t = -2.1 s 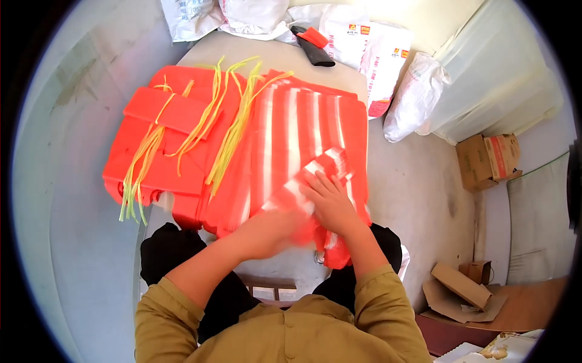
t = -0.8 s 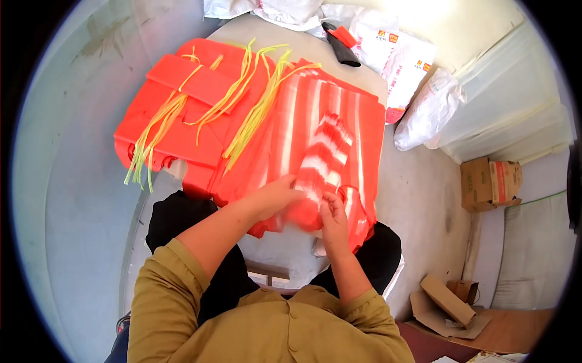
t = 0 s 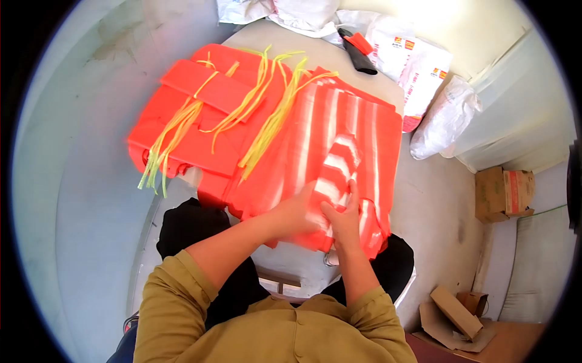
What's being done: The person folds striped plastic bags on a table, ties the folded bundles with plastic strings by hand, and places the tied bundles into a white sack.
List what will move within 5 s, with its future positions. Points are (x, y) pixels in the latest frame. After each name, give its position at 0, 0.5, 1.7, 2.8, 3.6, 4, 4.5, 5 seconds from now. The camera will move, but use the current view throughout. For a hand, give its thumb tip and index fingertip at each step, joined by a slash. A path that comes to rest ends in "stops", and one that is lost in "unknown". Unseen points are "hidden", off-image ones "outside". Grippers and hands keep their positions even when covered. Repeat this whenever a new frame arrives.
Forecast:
folded bundle of red-and-white striped plastic bags: (329, 189) (334, 192) (323, 186) (316, 180) stops
yellow plastic string: hidden hidden (287, 157) (353, 192) (351, 189) (354, 188) (338, 177) (341, 172)
left hand: (317, 226)/(313, 183) (246, 163)/(240, 160) (320, 202)/(312, 181) (297, 163)/(298, 165) (305, 170)/(307, 169) (314, 160)/(314, 166) (304, 153)/(304, 159) (322, 171)/(325, 166)
right hand: (323, 203)/(350, 179) (332, 206)/(354, 186) (334, 207)/(347, 185) (372, 188)/(365, 193) (376, 192)/(375, 182) (382, 189)/(385, 179) (353, 175)/(359, 163) (362, 168)/(342, 157)

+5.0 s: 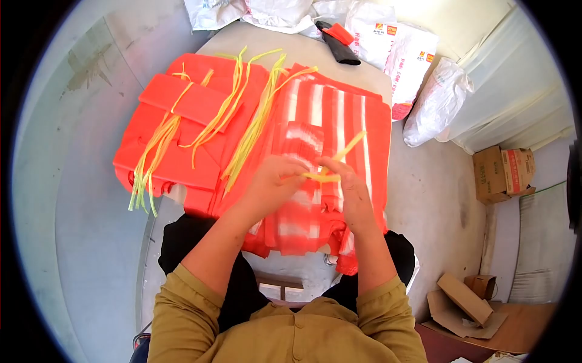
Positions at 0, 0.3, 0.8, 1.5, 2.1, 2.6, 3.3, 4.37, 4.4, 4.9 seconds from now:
yellow plastic string: (323, 176) (315, 177) (315, 172) (315, 179) (315, 176) (305, 179) (306, 166) (310, 171) (311, 171) (311, 181)
left hand: (303, 178)/(306, 172) (311, 182)/(317, 176) (309, 181)/(307, 180) (307, 178)/(310, 173) (302, 175)/(307, 170) (277, 174)/(272, 176) (302, 183)/(303, 182) (306, 182)/(301, 182) (305, 181)/(301, 181) (305, 187)/(302, 185)
right hand: (344, 171)/(323, 160) (346, 165)/(332, 152) (319, 186)/(315, 175) (321, 187)/(316, 185) (330, 179)/(325, 177) (343, 185)/(343, 194) (304, 187)/(305, 182) (314, 186)/(310, 176) stops

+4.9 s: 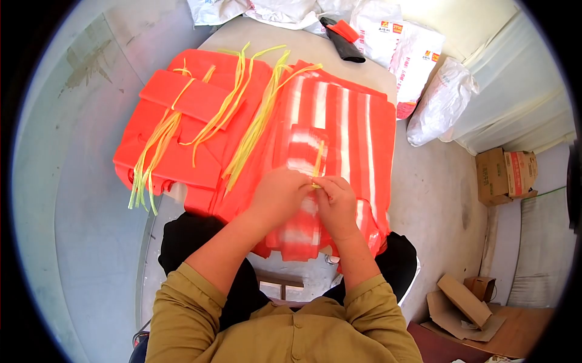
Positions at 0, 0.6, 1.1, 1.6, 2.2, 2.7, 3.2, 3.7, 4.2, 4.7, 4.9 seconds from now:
folded bundle of red-and-white striped plastic bags: (304, 191) (304, 191) (304, 195) (304, 199) (327, 193) (325, 196) (331, 191) (329, 190) (346, 212) (459, 270) (469, 286)
yellow plastic string: (315, 181) (312, 186) (311, 188) (309, 198) (323, 187) (323, 186) (333, 184) (318, 174) (341, 202) (456, 258) (465, 282)
left hand: (309, 187)/(305, 186) (296, 173)/(292, 173) (301, 197)/(293, 181) (298, 182)/(304, 179) (322, 196)/(318, 183) (324, 210)/(313, 183) (319, 218)/(314, 199) (314, 220)/(310, 203) (329, 248)/(320, 221) (312, 296)/(317, 281) (290, 274)/(288, 265)
right hand: (319, 189)/(316, 177) (319, 196)/(317, 191) (316, 198)/(325, 175) (323, 194)/(322, 181) (344, 191)/(341, 175) (346, 184)/(342, 169) (352, 177)/(374, 154) (318, 177)/(324, 158) (345, 234)/(359, 211) (445, 292)/(460, 264) (451, 303)/(470, 284)

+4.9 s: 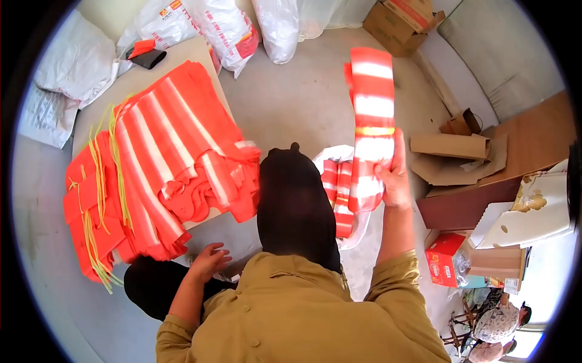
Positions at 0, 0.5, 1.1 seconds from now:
folded bundle of red-and-white striped plastic bags: (373, 132) (347, 194) (346, 196)
yellow plastic string: (374, 132) (347, 200) (346, 200)
right hand: (373, 166)/(390, 128) (327, 228)/(329, 221) (316, 232)/(317, 226)

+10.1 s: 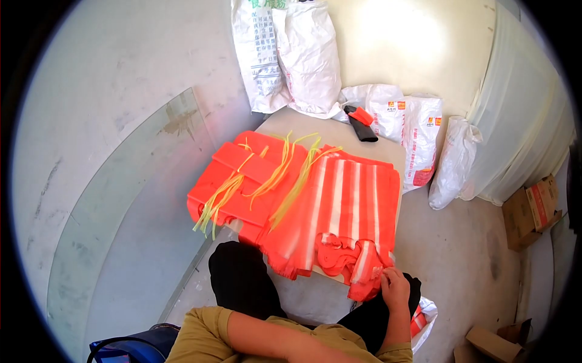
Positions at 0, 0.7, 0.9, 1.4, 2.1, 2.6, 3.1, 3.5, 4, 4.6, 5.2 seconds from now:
left hand: outside outside outside outside (327, 359)/(342, 358) (332, 289)/(325, 287) (332, 288)/(326, 296) (294, 302)/(292, 299) (291, 310)/(290, 306) (320, 283)/(319, 280) (304, 217)/(304, 212)

